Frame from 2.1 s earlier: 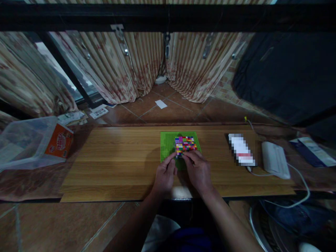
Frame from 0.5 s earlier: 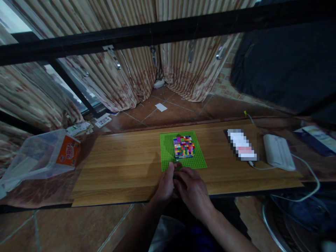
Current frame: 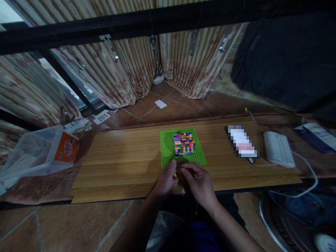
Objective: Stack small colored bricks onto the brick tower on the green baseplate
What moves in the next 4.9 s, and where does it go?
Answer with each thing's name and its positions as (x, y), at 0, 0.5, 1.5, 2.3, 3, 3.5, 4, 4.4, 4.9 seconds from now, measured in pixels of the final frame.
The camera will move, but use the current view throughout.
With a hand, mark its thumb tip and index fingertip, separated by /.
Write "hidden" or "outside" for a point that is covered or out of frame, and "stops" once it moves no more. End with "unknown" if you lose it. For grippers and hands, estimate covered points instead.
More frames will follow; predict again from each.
small yellow brick: (175, 176) hidden hidden hidden hidden (187, 156) (184, 147) (182, 147) hidden
left hand: (175, 160)/(184, 163) (176, 162)/(175, 155) (178, 166)/(177, 156) (179, 164)/(177, 157) (167, 157)/(182, 159) (166, 157)/(173, 159) (178, 147)/(174, 146) (180, 147)/(176, 146) (183, 148)/(176, 146)
right hand: (183, 169)/(181, 169) (185, 152)/(184, 151) (184, 150)/(182, 150) (184, 151)/(183, 151) (180, 174)/(175, 171) (189, 159)/(184, 157) (186, 149)/(183, 149) stops

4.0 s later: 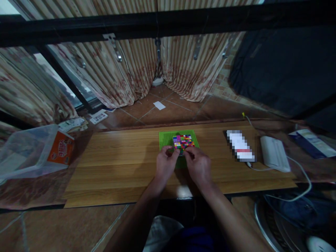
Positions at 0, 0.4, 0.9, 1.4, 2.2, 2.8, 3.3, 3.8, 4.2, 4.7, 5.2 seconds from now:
multicolored brick tower with green baseplate: (182, 143) (182, 143) (182, 143) (182, 143) (182, 143) (182, 143) (182, 143) (182, 143) (182, 143) (183, 148) (182, 162)
left hand: (179, 150)/(174, 149) (181, 150)/(176, 148) (183, 151)/(176, 148) (183, 150)/(175, 149) (170, 157)/(183, 159) (176, 155)/(173, 149) (177, 155)/(176, 150) (181, 162)/(187, 150) (181, 161)/(187, 150) (180, 164)/(173, 146) (166, 145)/(165, 140)
right hand: (187, 152)/(184, 152) (187, 152)/(182, 152) (189, 153)/(184, 150) (192, 157)/(188, 153) (180, 176)/(174, 175) (192, 154)/(188, 151) (189, 152)/(187, 151) (192, 154)/(186, 152) (193, 156)/(186, 153) (191, 131)/(184, 133) (192, 173)/(191, 161)

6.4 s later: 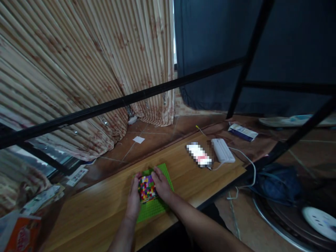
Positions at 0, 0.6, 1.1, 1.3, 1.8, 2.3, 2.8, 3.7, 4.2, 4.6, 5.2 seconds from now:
multicolored brick tower with green baseplate: (148, 189) (149, 188) (150, 195) (148, 196) (150, 193) (148, 195) (147, 194) (148, 193) (148, 194) (150, 194) (151, 192)
left hand: (135, 179)/(140, 174) (158, 191)/(135, 182) (150, 213)/(140, 179) (144, 205)/(133, 183) (139, 187)/(142, 182) (132, 192)/(137, 184) (139, 197)/(137, 192) (140, 194)/(138, 194) (140, 193)/(138, 193) (134, 185)/(139, 179) (132, 184)/(139, 176)
right hand: (152, 173)/(152, 167) (208, 181)/(204, 176) (176, 189)/(172, 187) (156, 184)/(154, 180) (152, 181)/(152, 177) (155, 188)/(154, 185) (151, 193)/(149, 190) (153, 185)/(154, 179) (153, 183)/(153, 180) (155, 172)/(151, 171) (156, 169)/(149, 170)

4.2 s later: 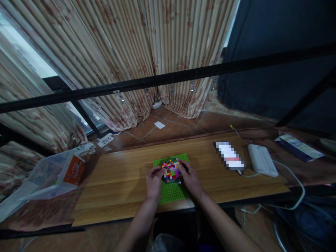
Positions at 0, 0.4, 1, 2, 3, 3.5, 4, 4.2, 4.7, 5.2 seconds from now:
left hand: (166, 169)/(162, 168) (161, 160)/(164, 157) (159, 159)/(165, 154) (162, 151)/(165, 149) (185, 163)/(183, 157) (183, 162)/(180, 156) (180, 157)/(178, 153) (165, 150)/(168, 148) (185, 156)/(176, 161) (183, 156)/(177, 161)
right hand: (179, 165)/(178, 162) (183, 155)/(177, 153) (183, 153)/(174, 152) (173, 149)/(169, 149) unknown

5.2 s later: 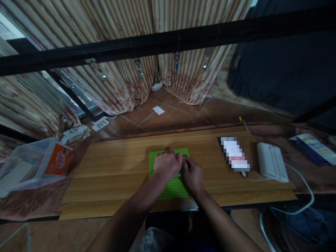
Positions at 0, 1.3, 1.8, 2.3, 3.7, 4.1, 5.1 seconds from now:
multicolored brick tower with green baseplate: (171, 173) (169, 166) stops
left hand: (182, 154)/(173, 158) (165, 159)/(161, 152) (157, 159)/(161, 153) (161, 161)/(161, 154) (168, 161)/(163, 153) stops
right hand: (184, 161)/(179, 160) (173, 158)/(172, 152) (170, 159)/(172, 152) (167, 161)/(172, 152) (174, 157)/(172, 151) stops

